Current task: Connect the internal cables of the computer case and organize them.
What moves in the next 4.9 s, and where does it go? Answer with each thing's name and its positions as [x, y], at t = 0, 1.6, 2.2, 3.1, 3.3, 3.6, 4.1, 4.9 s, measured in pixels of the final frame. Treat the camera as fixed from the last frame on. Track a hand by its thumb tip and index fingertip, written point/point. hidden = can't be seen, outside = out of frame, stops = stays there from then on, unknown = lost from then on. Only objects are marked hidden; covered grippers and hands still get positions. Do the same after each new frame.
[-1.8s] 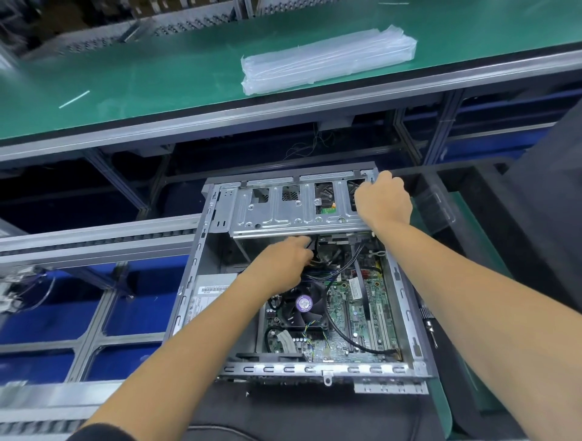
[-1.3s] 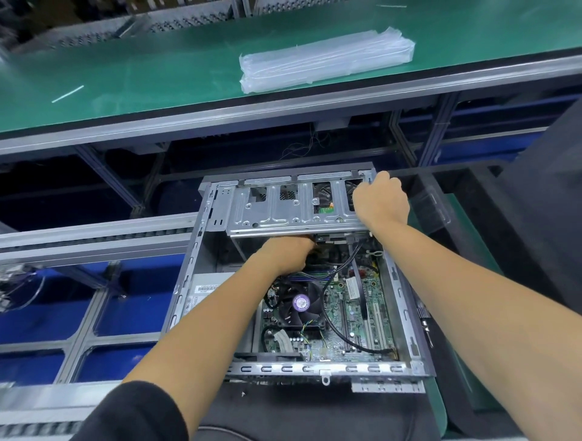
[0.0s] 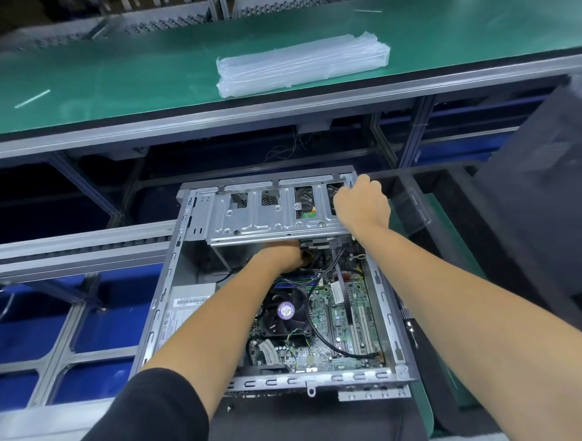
bundle of black and yellow cables: [309, 260] [310, 259] [302, 258] [293, 257] stops
left hand: [307, 253]/[296, 251] [299, 251]/[289, 248] [288, 256]/[285, 256] [263, 255]/[263, 250] [264, 253]/[260, 256] [260, 254]/[263, 256] [277, 250]/[275, 262] [279, 251]/[278, 261]

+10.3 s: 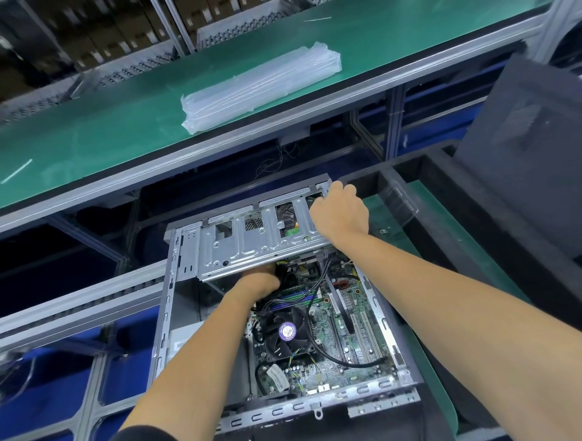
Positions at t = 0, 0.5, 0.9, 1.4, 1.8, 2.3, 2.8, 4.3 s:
left hand: [271, 280]/[270, 286] [270, 281]/[270, 285] [270, 275]/[270, 279] [276, 268]/[274, 264] [268, 271]/[270, 277] [286, 280]/[280, 272] [158, 260]/[167, 267] [184, 344]/[184, 354]
right hand: [326, 196]/[333, 195] [326, 196]/[335, 193] [326, 195]/[334, 193] [326, 195]/[335, 194] [326, 195]/[335, 194] [326, 193]/[335, 190] [321, 197]/[333, 195] [294, 225]/[300, 233]

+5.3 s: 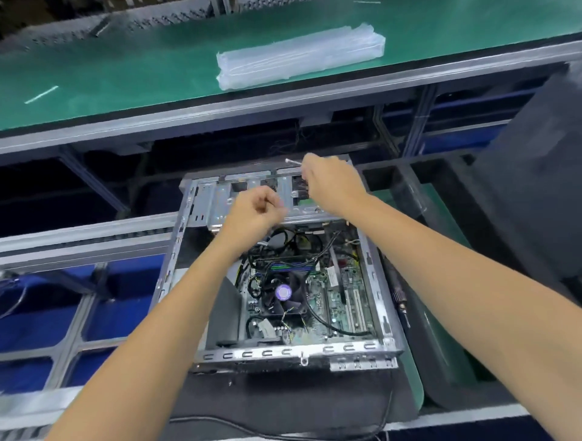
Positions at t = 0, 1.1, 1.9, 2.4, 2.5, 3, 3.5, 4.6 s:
open metal computer case: [280, 268] [275, 261] stops
white cable tie: [298, 164] [299, 186] [295, 191] [283, 193] [280, 194] [267, 197] stops
left hand: [286, 211]/[284, 212] [297, 316]/[316, 321] [300, 313]/[311, 324] [306, 319]/[291, 321] [307, 330]/[285, 327] [311, 326]/[298, 329] [318, 326]/[307, 324] [323, 329]/[317, 324]
right hand: [317, 170]/[312, 173] [304, 181]/[313, 189] [303, 187]/[311, 190] [267, 206]/[284, 213] [271, 201]/[288, 211] [273, 194]/[289, 207] stops

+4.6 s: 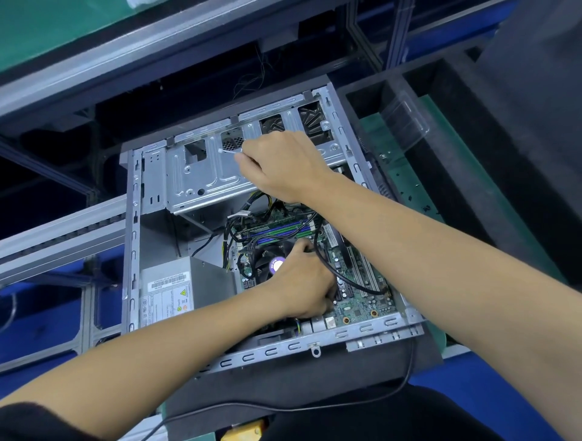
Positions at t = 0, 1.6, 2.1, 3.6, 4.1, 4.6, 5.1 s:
open metal computer case: [259, 230] [254, 240] [250, 255] stops
white cable tie: [232, 153] [231, 147] [276, 97] hidden [313, 204] [315, 182] [316, 180]
bundle of black and yellow cables: [268, 210] [268, 210] [263, 207] [267, 206] [306, 220] [310, 210] [311, 208]
left hand: [331, 296]/[323, 291] [327, 286]/[327, 281] [347, 208]/[317, 220] [314, 229]/[338, 193] [307, 204]/[312, 198] [313, 184]/[314, 184] [311, 186]/[317, 193]
right hand: [239, 147]/[265, 164] [240, 142]/[266, 163] [277, 104]/[267, 135] [327, 209]/[329, 206] [330, 194]/[336, 197] [319, 176]/[321, 184] [322, 178]/[316, 174]

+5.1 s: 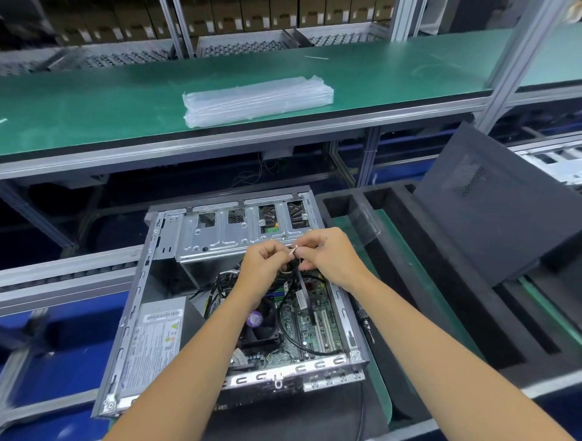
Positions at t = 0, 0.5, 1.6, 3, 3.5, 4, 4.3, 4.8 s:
right hand: [298, 249]/[294, 246] [297, 252]/[297, 252] [300, 255]/[302, 258] [302, 251]/[298, 246] [301, 252]/[298, 248] [301, 254]/[296, 254] stops

